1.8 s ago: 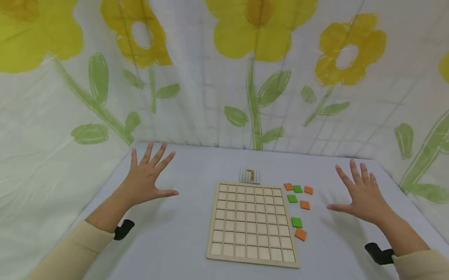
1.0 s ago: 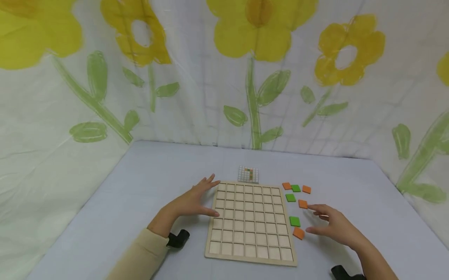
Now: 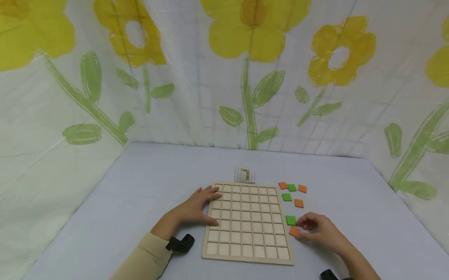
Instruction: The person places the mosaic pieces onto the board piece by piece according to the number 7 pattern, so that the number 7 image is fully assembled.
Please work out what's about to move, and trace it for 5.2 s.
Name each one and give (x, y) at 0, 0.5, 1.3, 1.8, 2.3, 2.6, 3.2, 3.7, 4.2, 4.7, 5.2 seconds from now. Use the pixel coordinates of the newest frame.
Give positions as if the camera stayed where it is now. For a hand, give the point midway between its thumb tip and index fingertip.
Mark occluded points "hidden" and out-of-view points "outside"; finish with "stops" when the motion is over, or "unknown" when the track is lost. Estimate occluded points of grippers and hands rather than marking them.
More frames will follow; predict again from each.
orange square tile: (295, 232) (295, 232) (291, 217) (270, 203) (247, 196) (239, 197) (235, 196) stops
right hand: (293, 230) (293, 232) (288, 218) (268, 205) (245, 197) (237, 197) (232, 197) stops

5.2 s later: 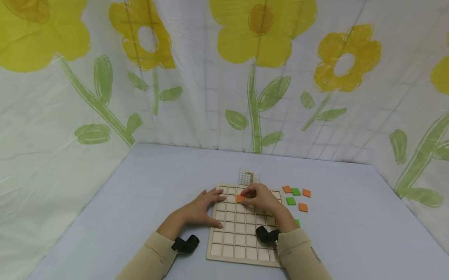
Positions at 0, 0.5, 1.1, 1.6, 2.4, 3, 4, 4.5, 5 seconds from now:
green square tile: (297, 222) (297, 222) (297, 222) (297, 222) (296, 224) (296, 222) (269, 198) (254, 197) (250, 200)
right hand: (238, 200) (239, 189) (265, 200) (288, 212) (294, 224) (294, 223) (267, 200) (252, 198) (247, 200)

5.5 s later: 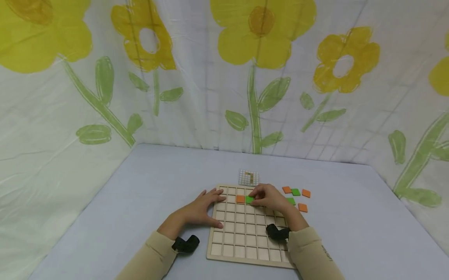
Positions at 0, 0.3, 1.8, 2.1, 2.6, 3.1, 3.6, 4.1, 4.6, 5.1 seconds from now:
orange square tile: (302, 208) (302, 208) (302, 208) (302, 208) (303, 207) (302, 207) (299, 204) (287, 200) (269, 198) (260, 200)
right hand: (247, 201) (247, 201) (293, 196) (300, 203) (300, 208) (300, 208) (297, 205) (285, 201) (267, 199) (258, 201)

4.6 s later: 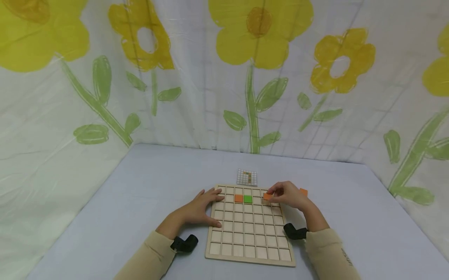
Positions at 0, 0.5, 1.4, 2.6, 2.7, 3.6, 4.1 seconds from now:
orange square tile: (267, 197) (258, 199) stops
right hand: (265, 198) (256, 200) (255, 201) (254, 201) (254, 202) (256, 198) (272, 195)

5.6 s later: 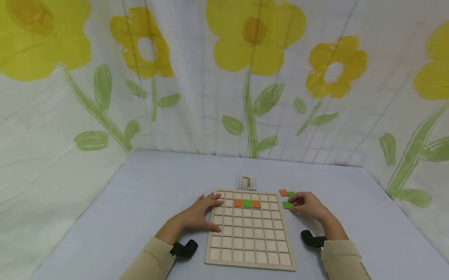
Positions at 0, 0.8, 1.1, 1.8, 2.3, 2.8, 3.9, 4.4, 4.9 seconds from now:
green square tile: (288, 205) (286, 204) (281, 204) (262, 204) (257, 209) stops
right hand: (286, 207) (285, 206) (280, 205) (260, 206) (256, 211) (255, 213) (285, 194) (295, 192) (300, 196)

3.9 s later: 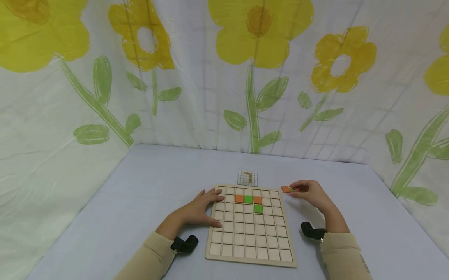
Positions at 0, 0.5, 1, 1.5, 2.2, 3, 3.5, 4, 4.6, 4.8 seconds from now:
orange square tile: (305, 192) (305, 192) (304, 192) (304, 190) (281, 196) (263, 210) (260, 216) stops
right hand: (287, 191) (297, 190) (303, 194) (301, 191) (278, 197) (260, 211) (256, 217) (256, 219) (255, 219) (259, 213)

